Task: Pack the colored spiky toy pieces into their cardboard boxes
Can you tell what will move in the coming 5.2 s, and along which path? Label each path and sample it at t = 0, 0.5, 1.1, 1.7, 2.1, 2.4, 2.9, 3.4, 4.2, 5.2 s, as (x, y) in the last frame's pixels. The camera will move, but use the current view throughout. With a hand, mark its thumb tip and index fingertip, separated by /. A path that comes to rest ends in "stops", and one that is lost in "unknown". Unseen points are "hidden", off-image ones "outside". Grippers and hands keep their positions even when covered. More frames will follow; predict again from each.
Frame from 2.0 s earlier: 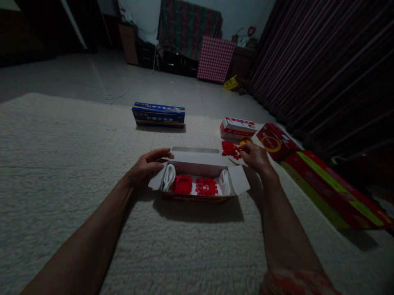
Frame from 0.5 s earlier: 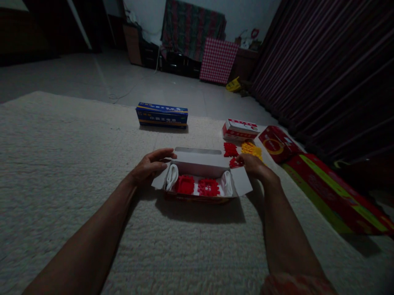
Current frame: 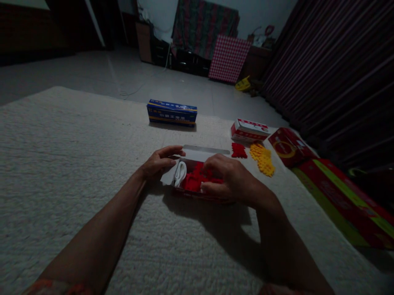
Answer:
red spiky toy piece: (199, 172) (193, 178) (193, 182) stops
red spiky toy piece: hidden hidden hidden (239, 149) (236, 146) (235, 146) (239, 158) (245, 163) hidden (223, 179)
right hand: (203, 184)/(205, 175) (200, 187)/(199, 177) (218, 165)/(217, 166) (247, 157)/(242, 148) (232, 145)/(237, 141) (233, 147)/(237, 144) (235, 159)/(236, 156) (239, 163)/(241, 160) (247, 185)/(242, 177) (224, 189)/(221, 178)

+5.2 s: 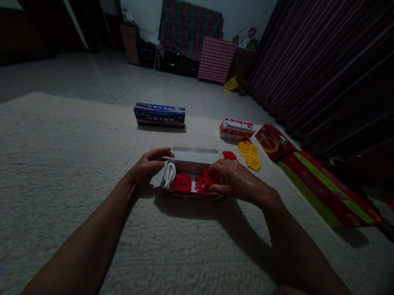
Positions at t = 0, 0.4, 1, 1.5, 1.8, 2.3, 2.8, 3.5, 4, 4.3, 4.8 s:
red spiky toy piece: hidden hidden (229, 158) (228, 161) (232, 165) (242, 173) (246, 174) (212, 177) (209, 183) stops
right hand: (213, 186)/(209, 176) (220, 175)/(219, 172) (236, 153)/(236, 153) (224, 156)/(228, 158) (233, 146)/(237, 144) (235, 178)/(240, 173) (244, 177)/(245, 171) (214, 187)/(208, 173) (226, 169)/(222, 164) (243, 157)/(238, 153) (229, 160)/(226, 156)

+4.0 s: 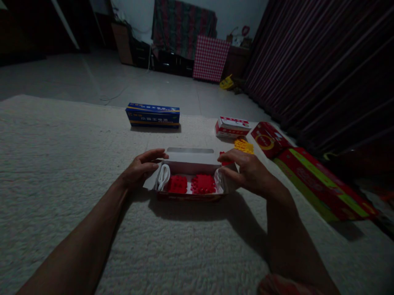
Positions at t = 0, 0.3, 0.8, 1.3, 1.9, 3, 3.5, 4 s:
red spiky toy piece: (225, 158) (225, 158) (225, 157) (210, 165) (181, 180) (179, 183) stops
red spiky toy piece: hidden hidden hidden (226, 159) (226, 159) (226, 159) (229, 160) (235, 153)
right hand: (222, 168)/(218, 164) (239, 155)/(233, 151) (225, 158)/(222, 154) unknown

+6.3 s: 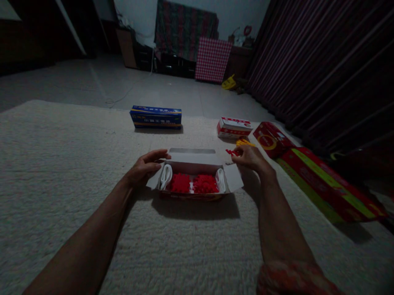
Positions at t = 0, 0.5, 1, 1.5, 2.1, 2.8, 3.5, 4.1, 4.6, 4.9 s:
red spiky toy piece: (233, 152) (203, 179) (204, 181) (205, 183) (205, 183) (205, 183) hidden hidden hidden hidden
left hand: (162, 167)/(165, 152) (162, 167)/(165, 152) (163, 167)/(166, 153) (160, 163)/(164, 150) (156, 159)/(153, 149) (172, 175)/(165, 146) (172, 172)/(170, 169) (164, 182)/(173, 162) (170, 188)/(171, 177) (171, 183)/(168, 180)
right hand: (233, 156)/(233, 156) (209, 182)/(208, 176) (209, 184)/(209, 178) (240, 148)/(238, 144) (250, 172)/(232, 166) (219, 182)/(225, 159) (234, 179)/(225, 163) (219, 182)/(218, 172) (217, 184)/(217, 174) (217, 183)/(216, 175)

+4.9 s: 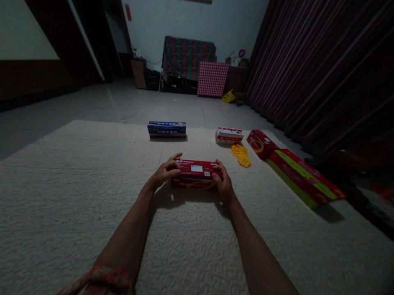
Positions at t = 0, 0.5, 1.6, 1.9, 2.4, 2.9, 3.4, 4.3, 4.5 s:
red cardboard box with white interior: (195, 174) (194, 174) (195, 174) (192, 174) (200, 155) (200, 136) stops
left hand: (180, 173)/(178, 171) (179, 172)/(179, 170) (181, 171)/(183, 165) (170, 157)/(170, 155) (170, 156)/(168, 154) (171, 157)/(170, 155) stops
right hand: (213, 174)/(213, 169) (212, 175)/(211, 167) (212, 185)/(210, 169) (203, 186)/(197, 166) (200, 163)/(197, 145) (201, 142)/(198, 130) (204, 141)/(197, 130) (221, 139)/(220, 127) (221, 139)/(219, 128)

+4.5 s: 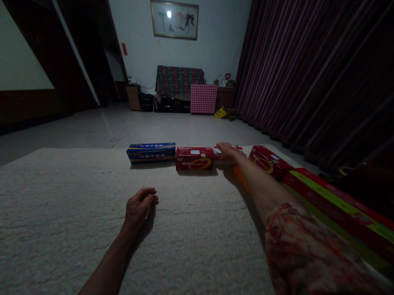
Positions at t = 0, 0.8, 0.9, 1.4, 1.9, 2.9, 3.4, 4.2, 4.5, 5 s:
white cardboard box with red print: (229, 156) (214, 183) (206, 207) (179, 271) (186, 262) (184, 257) (182, 258) (188, 269) (189, 276) (185, 271)
left hand: (155, 195)/(154, 192) (155, 197)/(154, 191) (156, 202)/(155, 194) (146, 258)/(154, 226) (155, 273)/(159, 210) (162, 262)/(157, 205) (162, 262)/(157, 204) (158, 262)/(161, 204) (158, 258)/(160, 202) (146, 244)/(156, 205)
right hand: (219, 160)/(215, 147) (203, 188)/(194, 163) (195, 212)/(183, 183) (184, 264)/(173, 216) (217, 255)/(209, 215) (209, 253)/(206, 210) unknown

